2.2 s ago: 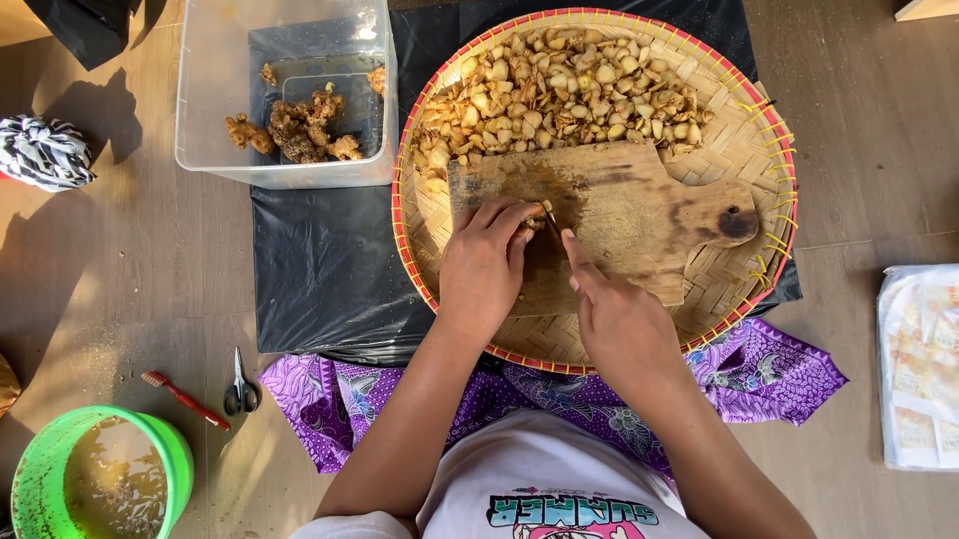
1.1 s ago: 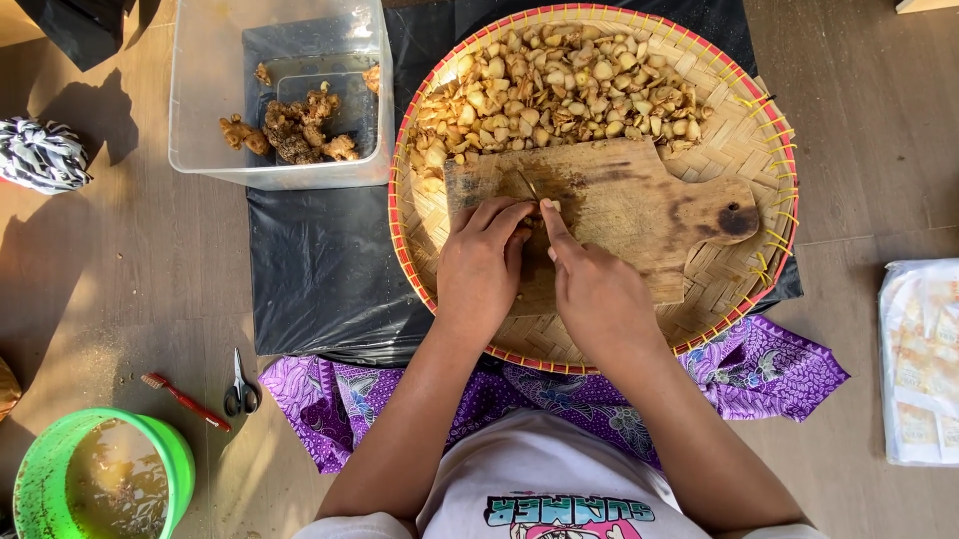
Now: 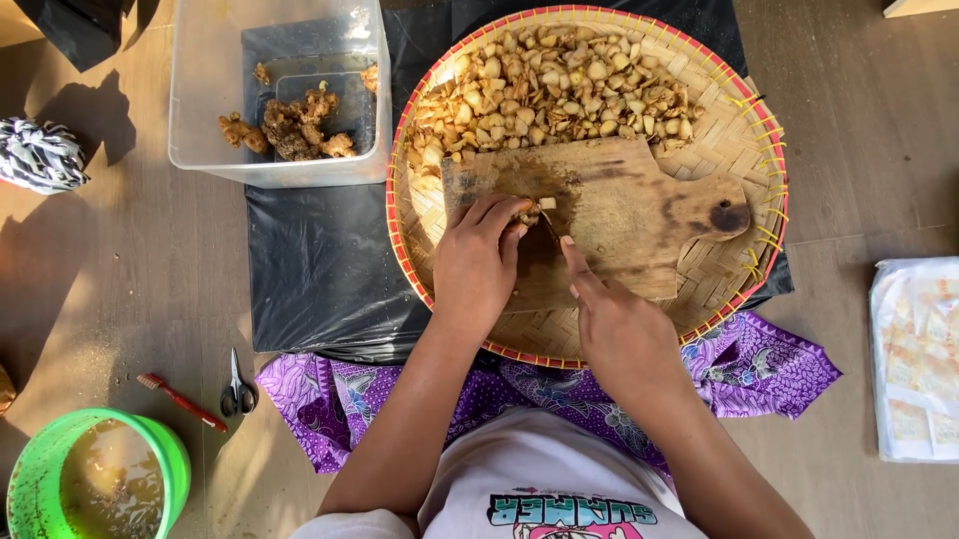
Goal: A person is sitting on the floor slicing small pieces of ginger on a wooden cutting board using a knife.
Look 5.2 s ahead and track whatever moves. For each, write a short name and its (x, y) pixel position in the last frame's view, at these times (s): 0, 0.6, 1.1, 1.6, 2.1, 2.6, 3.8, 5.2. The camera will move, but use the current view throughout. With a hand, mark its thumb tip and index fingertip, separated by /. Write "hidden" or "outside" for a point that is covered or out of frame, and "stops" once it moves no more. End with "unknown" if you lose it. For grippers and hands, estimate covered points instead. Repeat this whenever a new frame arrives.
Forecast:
small black-handled knife: (559, 240) (557, 225) (532, 197) (557, 231) (570, 227) (571, 230) (557, 225) (575, 212)
right hand: (581, 298)/(568, 259) (590, 279)/(567, 232) (564, 252)/(542, 216) (584, 284)/(565, 250) (597, 272)/(576, 229) (598, 274)/(573, 230) (582, 269)/(561, 242) (605, 254)/(582, 216)

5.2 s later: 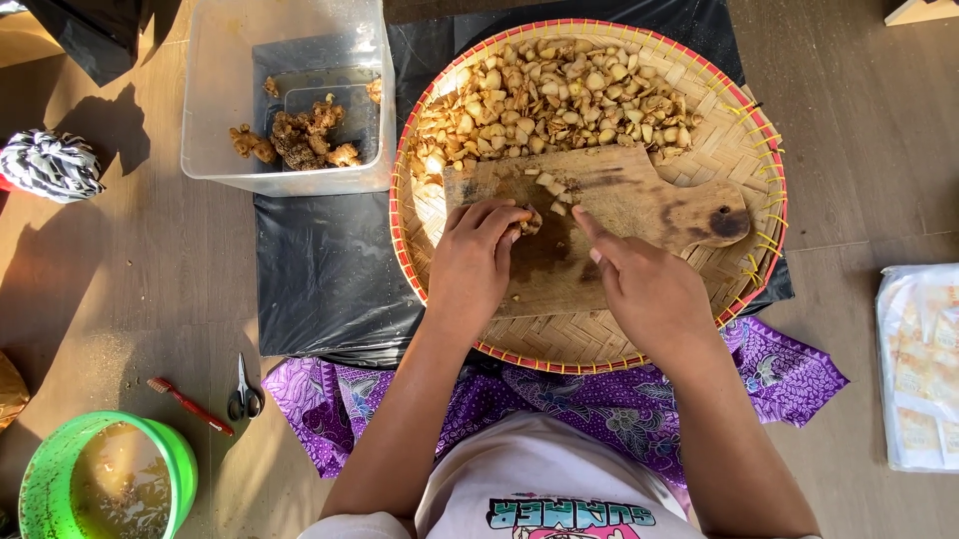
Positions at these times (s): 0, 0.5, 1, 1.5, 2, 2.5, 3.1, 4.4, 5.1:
small black-handled knife: (574, 217) (565, 228) (557, 229) (537, 207) (558, 227) (540, 216) (537, 210) (573, 225) (555, 231)
right hand: (603, 258)/(581, 221) (589, 278)/(566, 232) (577, 277)/(556, 230) (543, 250)/(530, 235) (573, 271)/(559, 244) (559, 269)/(544, 221) (552, 263)/(542, 225) (598, 271)/(583, 233) (578, 280)/(558, 236)

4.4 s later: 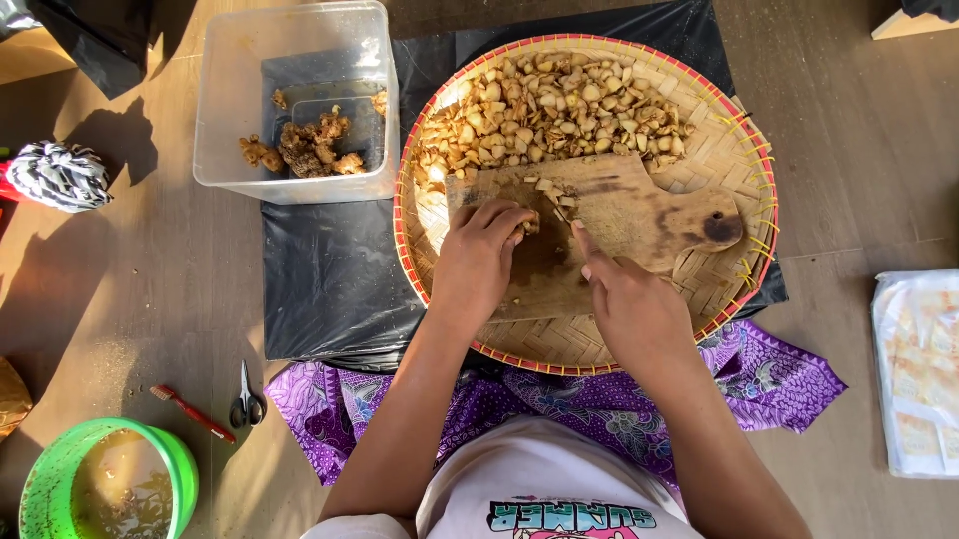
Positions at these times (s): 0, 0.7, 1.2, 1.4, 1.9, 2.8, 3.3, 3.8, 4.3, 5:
small black-handled knife: (571, 229) (553, 234) (530, 207) (549, 230) (564, 236) (531, 210) (560, 232) (536, 217) (551, 234) (555, 233)
right hand: (595, 273)/(581, 237) (576, 282)/(556, 239) (547, 255)/(539, 243) (572, 281)/(554, 246) (586, 281)/(568, 247) (558, 256)/(538, 228) (582, 272)/(563, 239) (557, 269)/(541, 229) (571, 286)/(557, 251) (572, 279)/(554, 243)

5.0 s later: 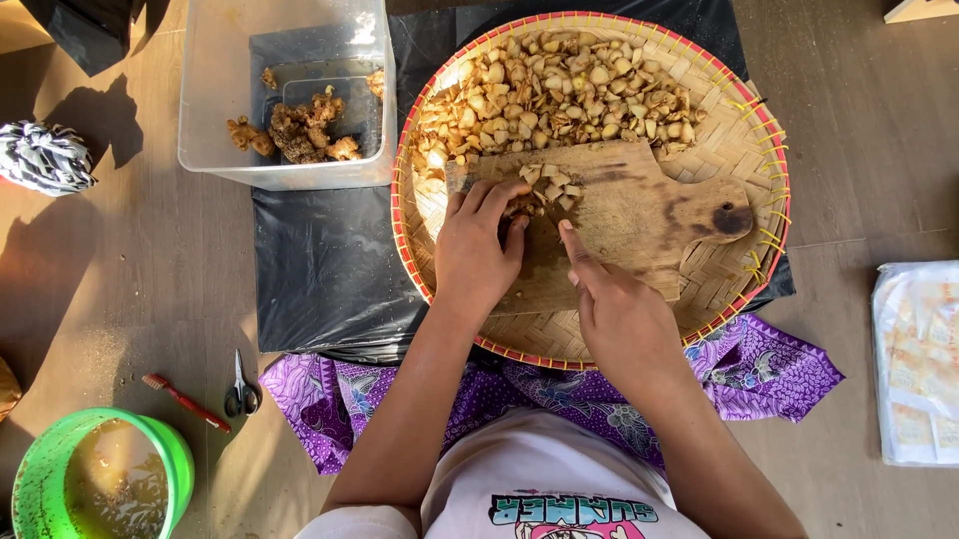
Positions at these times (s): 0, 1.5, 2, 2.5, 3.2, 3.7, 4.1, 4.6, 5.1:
knobby ginger piece: (518, 208) (520, 208) (516, 211) (502, 198) (515, 205) (523, 210) stops
left hand: (520, 222)/(526, 188) (521, 218)/(526, 201) (519, 220)/(523, 201) (501, 220)/(503, 192) (532, 219)/(519, 213) (521, 218)/(525, 214) (521, 218)/(517, 220) stops
right hand: (577, 276)/(559, 237) (570, 280)/(555, 242) (591, 289)/(573, 254) (583, 278)/(562, 243) (590, 278)/(573, 235) (575, 286)/(558, 240) (565, 282)/(548, 243) (570, 294)/(553, 245) (573, 292)/(556, 249)

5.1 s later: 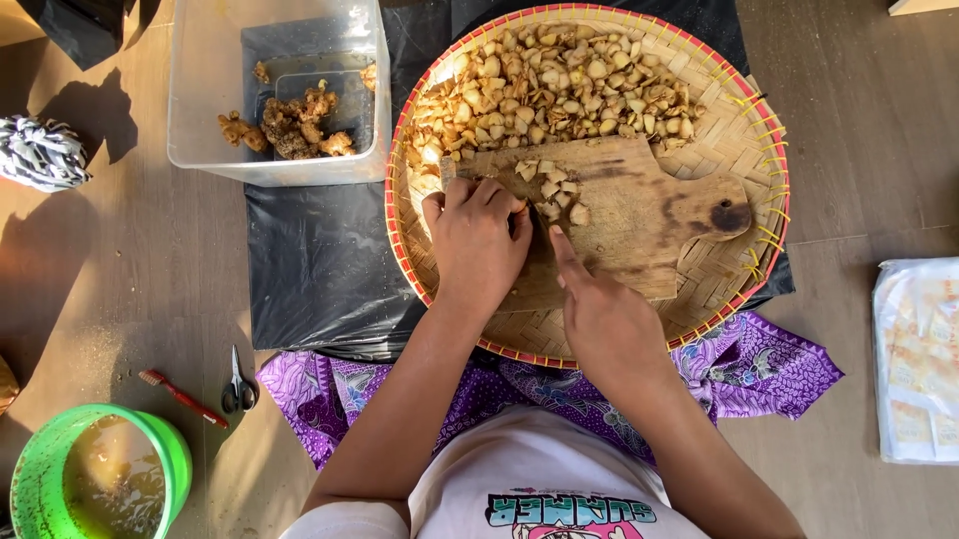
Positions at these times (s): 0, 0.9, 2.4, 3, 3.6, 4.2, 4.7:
small black-handled knife: (548, 232) (551, 233) (553, 221) (621, 250) (589, 152) (584, 122) (587, 240)
knobby ginger piece: (518, 208) (518, 207) (512, 204) (481, 208) (479, 195) (496, 198) (521, 219)
small bunch of ginger slices: (551, 189) (551, 189) (551, 189) (551, 189) (554, 137) (540, 128) hidden
left hand: (518, 214)/(515, 216) (516, 215)/(515, 216) (514, 217)/(509, 211) (487, 218)/(480, 175) (490, 215)/(469, 173) (494, 225)/(494, 177) (545, 239)/(522, 194)
right hand: (570, 289)/(553, 245) (576, 283)/(561, 248) (577, 266)/(562, 227) (637, 256)/(615, 234) (597, 155)/(589, 143) (600, 138)/(592, 117) (593, 265)/(582, 223)

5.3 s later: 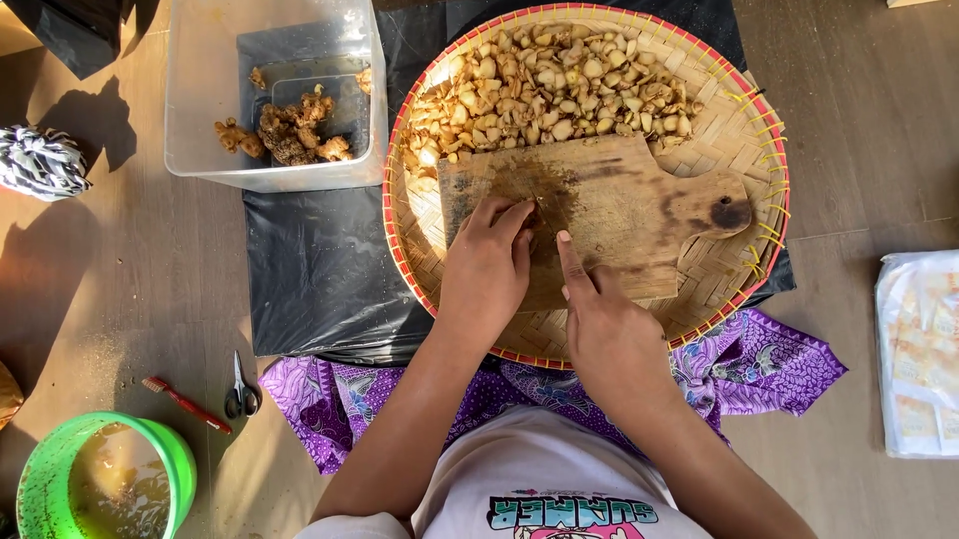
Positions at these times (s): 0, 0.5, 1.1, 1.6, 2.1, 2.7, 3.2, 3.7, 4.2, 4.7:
small black-handled knife: (559, 238) (553, 232) (553, 228) (555, 236) (556, 230) (558, 229) (537, 206) (562, 237) (546, 232) (559, 233)
right hand: (575, 295)/(562, 238) (568, 285)/(555, 236) (568, 285)/(551, 231) (573, 291)/(557, 242) (574, 284)/(557, 243) (581, 285)/(560, 233) (549, 255)/(535, 216) (588, 287)/(568, 242) (564, 291)/(544, 234) (582, 284)/(567, 240)

